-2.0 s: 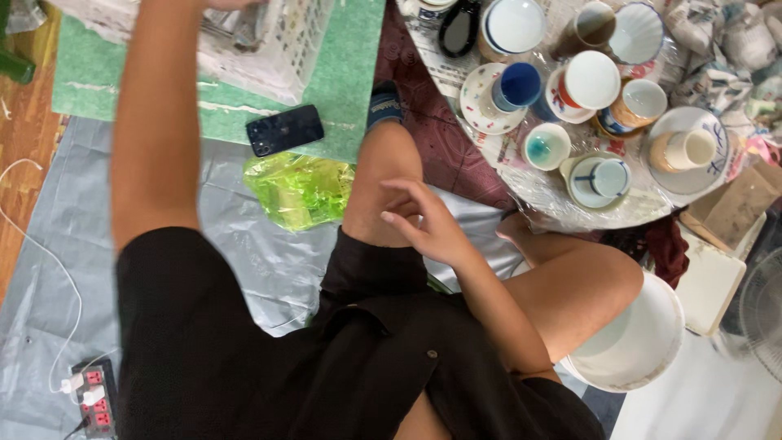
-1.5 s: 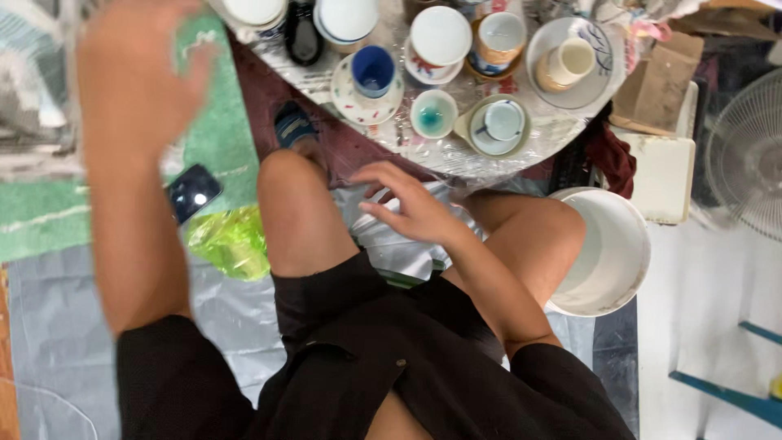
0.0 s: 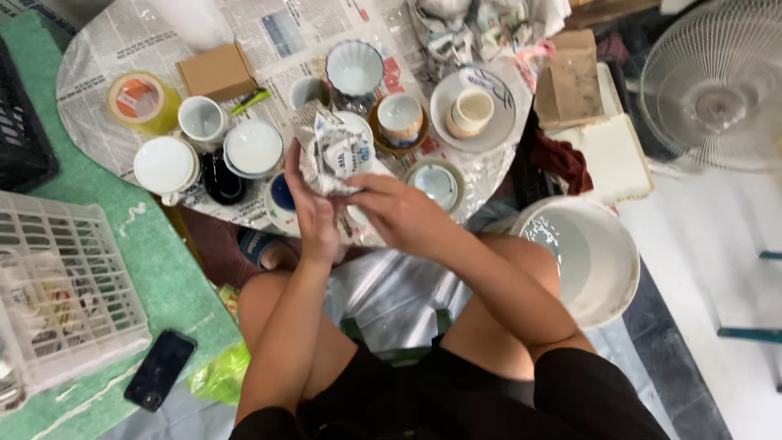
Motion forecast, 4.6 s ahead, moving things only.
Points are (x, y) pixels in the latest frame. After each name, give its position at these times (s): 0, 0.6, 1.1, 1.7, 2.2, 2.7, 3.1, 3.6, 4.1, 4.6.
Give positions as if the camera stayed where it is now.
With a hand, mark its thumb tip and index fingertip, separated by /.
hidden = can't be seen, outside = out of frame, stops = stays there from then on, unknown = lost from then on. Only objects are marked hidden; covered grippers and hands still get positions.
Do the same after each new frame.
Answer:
newspaper wrapping sheet: (335, 153) (389, 226) (383, 229) (393, 256) (366, 210) (378, 220) (372, 226) (372, 220) (401, 218) (385, 214)
orange patterned teacup with white interior: hidden hidden (361, 209) (393, 239) (431, 227) (353, 67) (347, 73) (312, 87) hidden hidden
left hand: (324, 199)/(293, 144) (358, 218)/(380, 187) (309, 194)/(355, 181) (384, 239)/(384, 191) (354, 223)/(342, 173) (373, 221)/(358, 174) (367, 220)/(363, 184) (355, 209)/(342, 179) (357, 199)/(355, 202) (334, 187)/(334, 185)
right hand: (366, 211)/(347, 199) (397, 254)/(398, 220) (427, 239)/(426, 229) (408, 253)/(406, 238) (464, 236)/(464, 220) (359, 74)/(370, 64) (354, 76)/(363, 69) (345, 103)/(329, 99) (440, 170)/(439, 162) (428, 173)/(429, 163)

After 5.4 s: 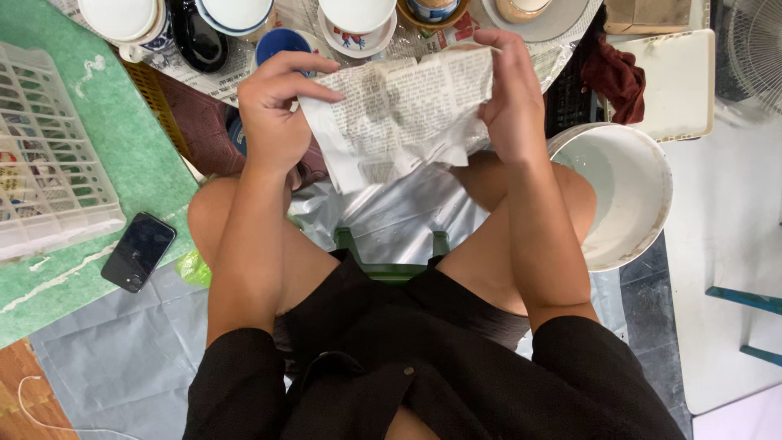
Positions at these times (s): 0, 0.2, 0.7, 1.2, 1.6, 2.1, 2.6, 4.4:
newspaper wrapping sheet: (397, 116) (390, 129) (393, 128) (403, 147) (404, 141) (395, 103) (395, 123) hidden
left hand: (337, 100)/(338, 96) (332, 104)/(338, 101) (338, 114)/(339, 71) (381, 123)/(376, 112) (376, 125)/(365, 110) (361, 97)/(357, 79) (355, 115)/(361, 111) outside
right hand: (458, 87)/(469, 58) (440, 99)/(456, 55) (440, 108)/(465, 55) (416, 110)/(417, 98) (445, 97)/(456, 88) (419, 110)/(419, 78) (450, 87)/(439, 75) (273, 258)/(248, 244)

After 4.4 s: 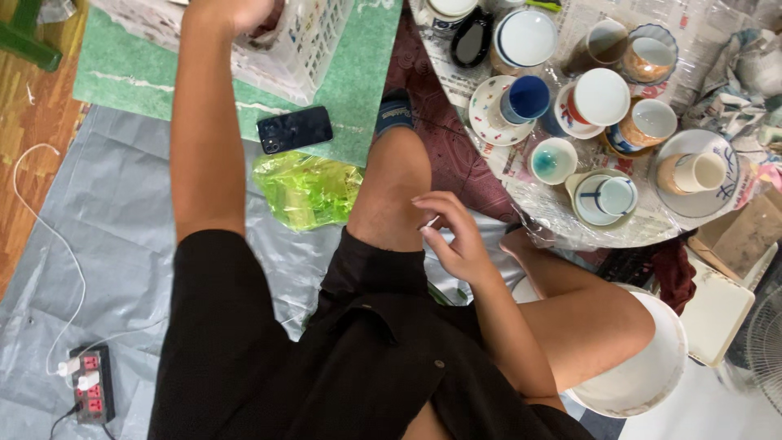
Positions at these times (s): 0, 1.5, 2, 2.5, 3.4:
newspaper-wrapped bundle: (726, 112) (726, 112) (718, 115) (704, 113) (680, 109)
left hand: outside/(261, 8) (598, 232)/(644, 229) (612, 226)/(658, 222) (611, 224)/(653, 218) (609, 221)/(651, 215)
right hand: (423, 229)/(419, 206) (727, 119)/(770, 107) (705, 118)/(732, 115) unknown

